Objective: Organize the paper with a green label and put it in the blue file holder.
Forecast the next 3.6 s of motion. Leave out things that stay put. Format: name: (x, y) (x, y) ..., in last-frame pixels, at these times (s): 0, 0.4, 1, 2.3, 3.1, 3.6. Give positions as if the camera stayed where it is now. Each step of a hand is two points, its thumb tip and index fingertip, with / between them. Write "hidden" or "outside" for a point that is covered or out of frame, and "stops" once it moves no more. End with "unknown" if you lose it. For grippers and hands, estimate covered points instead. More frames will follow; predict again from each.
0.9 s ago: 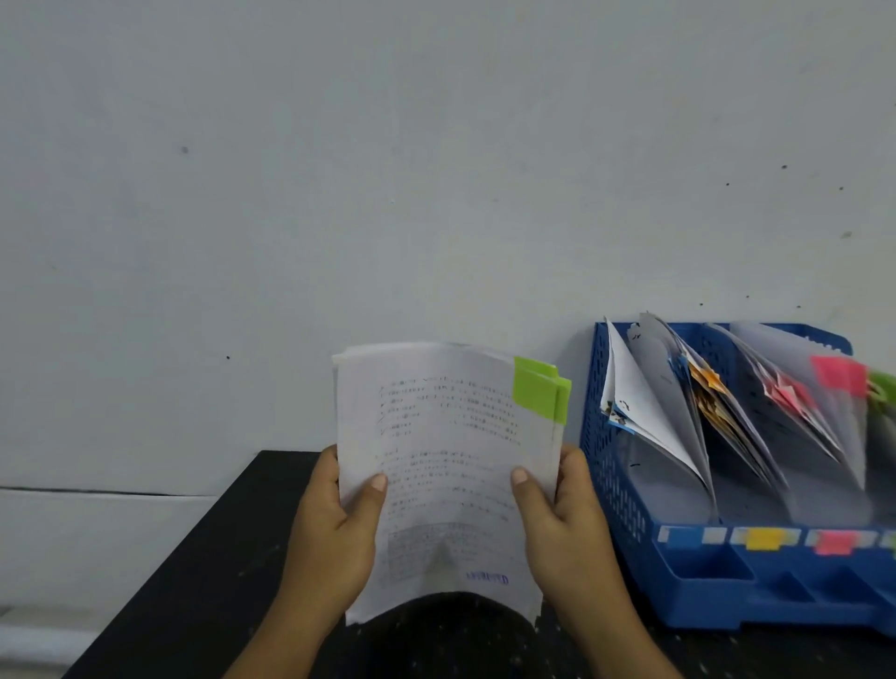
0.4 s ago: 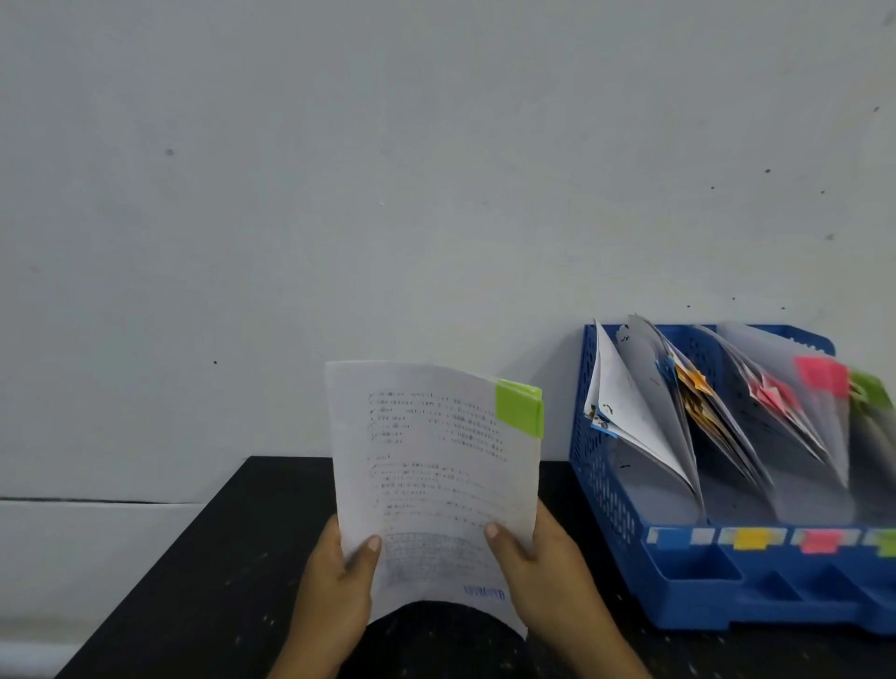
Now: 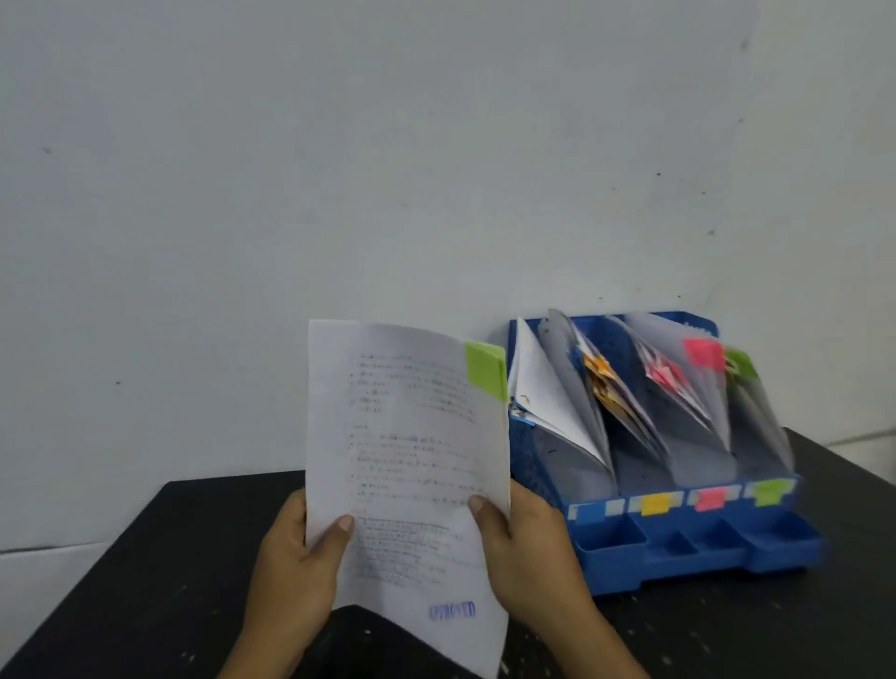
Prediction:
white papers with green labels: (410, 476) (649, 375) outside (748, 360) (757, 360) (749, 374)
left hand: (349, 520)/(345, 488) (463, 452)/(431, 400) (699, 474)/(699, 441) (816, 399)/(791, 340) (861, 430)/(839, 381) (728, 515)/(731, 495)
right hand: (475, 491)/(462, 476) (696, 421)/(685, 423) outside (760, 423)/(767, 430) (788, 432)/(780, 446) (777, 423)/(776, 444)

